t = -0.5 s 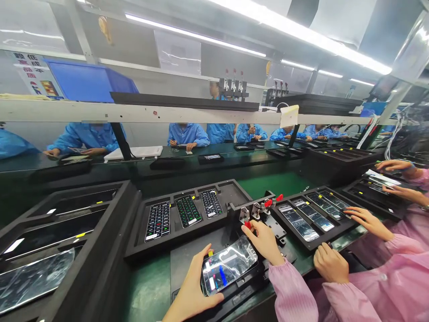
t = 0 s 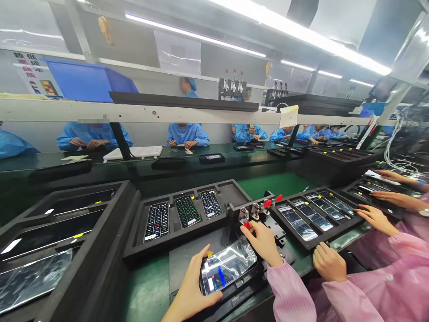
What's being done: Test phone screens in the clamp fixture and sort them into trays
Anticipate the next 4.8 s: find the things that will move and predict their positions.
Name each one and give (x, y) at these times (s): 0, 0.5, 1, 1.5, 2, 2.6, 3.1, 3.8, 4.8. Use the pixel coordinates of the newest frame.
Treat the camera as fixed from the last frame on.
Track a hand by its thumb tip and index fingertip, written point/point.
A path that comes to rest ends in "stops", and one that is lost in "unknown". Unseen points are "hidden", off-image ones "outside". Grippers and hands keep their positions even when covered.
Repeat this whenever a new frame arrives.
phone screen with yellow tab: (229, 267) (229, 266) (228, 267) (245, 257) stops
black sliding phone holder: (234, 286) (234, 286) (234, 288) (252, 275) stops
red-handled toggle clamp: (247, 225) (248, 225) (247, 225) (248, 198) stops
red-handled toggle clamp: (267, 204) (267, 204) (267, 204) (267, 202) (258, 219) (259, 220) (259, 220) (260, 220) (264, 224)
left hand: (215, 290)/(210, 247) (213, 289)/(209, 248) (200, 308)/(201, 256) (229, 295)/(223, 247) (225, 294)/(225, 254) (224, 294)/(222, 249) (225, 293)/(221, 248) stops
right hand: (243, 226)/(249, 233) (243, 227)/(248, 234) (243, 227)/(250, 234) (270, 204)/(269, 197) (260, 235)/(259, 221) (256, 218)/(259, 223) (256, 220)/(259, 224) (255, 220)/(259, 225) (259, 221)/(263, 233)

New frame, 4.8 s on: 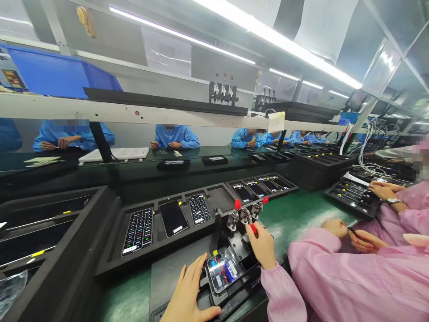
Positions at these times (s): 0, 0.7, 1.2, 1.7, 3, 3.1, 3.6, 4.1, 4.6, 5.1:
phone screen with yellow tab: (233, 267) (248, 262) stops
black sliding phone holder: (238, 286) (254, 279) stops
red-handled toggle clamp: (253, 229) (257, 210) stops
red-handled toggle clamp: (265, 200) (266, 219) (259, 219) stops
left hand: (213, 307)/(206, 257) (231, 294)/(226, 250) (231, 294)/(224, 250) (231, 294)/(222, 248) (233, 294)/(222, 249) (233, 293)/(223, 248) (233, 293)/(224, 246) (232, 292)/(230, 254) (233, 294)/(227, 250) (234, 296)/(227, 250)
right hand: (248, 227)/(252, 239) (268, 228)/(265, 217) (262, 225)/(262, 218) (257, 220)/(255, 226) (257, 220)/(258, 229) (257, 220)/(258, 229) (256, 221)/(258, 230) (257, 221)/(258, 229) (266, 217)/(263, 220) (280, 215)/(271, 220)

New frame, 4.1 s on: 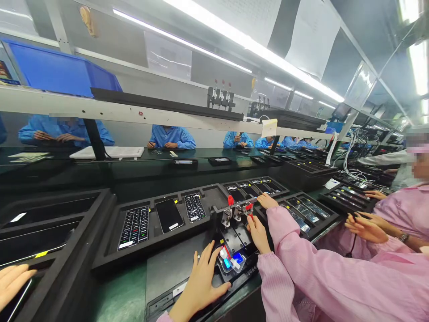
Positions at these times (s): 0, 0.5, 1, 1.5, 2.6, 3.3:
phone screen with yellow tab: (239, 256) (238, 257) (238, 255) (237, 258) (212, 267) (213, 267)
black sliding phone holder: (245, 272) (244, 273) (243, 272) (243, 275) (207, 294) (217, 288)
red-handled toggle clamp: (251, 216) (251, 216) (251, 216) (250, 193) stops
left hand: (224, 283)/(223, 248) (225, 284)/(221, 245) (226, 286)/(221, 244) (223, 289)/(220, 247) (183, 309)/(190, 260) (194, 260)/(193, 270)
right hand: (249, 218)/(250, 226) (257, 215)/(255, 217) (269, 212)/(262, 217) (256, 221)/(256, 234) (219, 285)/(216, 288) (228, 217)/(229, 203)

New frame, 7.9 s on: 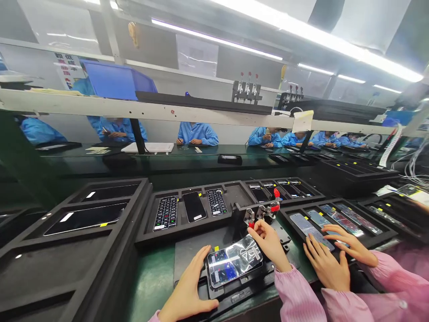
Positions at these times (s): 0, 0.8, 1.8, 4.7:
phone screen with yellow tab: (234, 261) (235, 262) (247, 256) (246, 256)
black sliding phone holder: (237, 282) (240, 283) (252, 274) (251, 274)
red-handled toggle clamp: (275, 208) (275, 208) (264, 223) (265, 221)
left hand: (209, 300)/(209, 249) (219, 303)/(214, 247) (233, 295)/(230, 249) (233, 296)/(228, 245)

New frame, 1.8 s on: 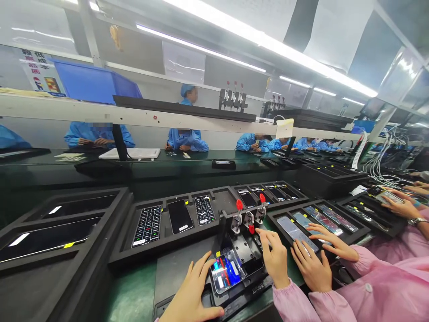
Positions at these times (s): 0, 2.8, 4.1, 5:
phone screen with yellow tab: (235, 267) (234, 267) (248, 267) (250, 265)
black sliding phone holder: (239, 286) (238, 287) (254, 284) (255, 284)
red-handled toggle clamp: (252, 230) (252, 228) (259, 209) (259, 209)
red-handled toggle clamp: (262, 199) (262, 199) (273, 226) (263, 224)
left hand: (220, 313)/(217, 262) (219, 315)/(215, 257) (234, 297)/(230, 255) (235, 297)/(229, 249)
right hand: (298, 247)/(285, 241) (270, 233)/(269, 237) (282, 235)/(274, 225) (265, 230)/(263, 233)

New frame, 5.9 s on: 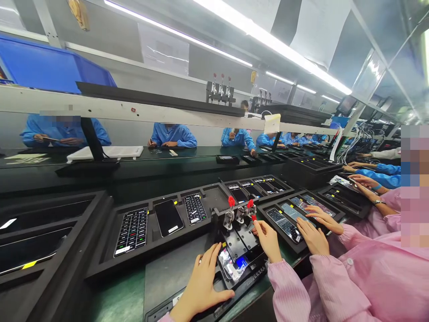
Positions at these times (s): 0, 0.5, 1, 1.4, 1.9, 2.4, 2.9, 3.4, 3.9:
phone screen with yellow tab: (241, 259) (241, 259) (242, 259) (242, 259) (228, 265) (167, 304) (167, 305) (164, 311) (172, 305)
black sliding phone holder: (247, 276) (247, 276) (248, 276) (248, 276) (233, 284) (185, 320) outside outside outside
red-handled toggle clamp: (254, 218) (254, 218) (254, 218) (254, 218) (264, 205) stops
left hand: (230, 294)/(221, 244) (230, 294)/(221, 245) (230, 294)/(221, 245) (230, 293)/(221, 244) (210, 306)/(209, 251) (110, 306)/(117, 291) (106, 281)/(110, 276) (116, 264)/(119, 262) (120, 264)/(125, 261)
right hand: (256, 223)/(253, 227) (256, 222)/(253, 226) (256, 222)/(253, 226) (255, 221)/(252, 224) (280, 239)/(275, 251) (192, 292)/(190, 287) (201, 279)/(184, 260) (184, 303)/(174, 257) outside/(144, 288)

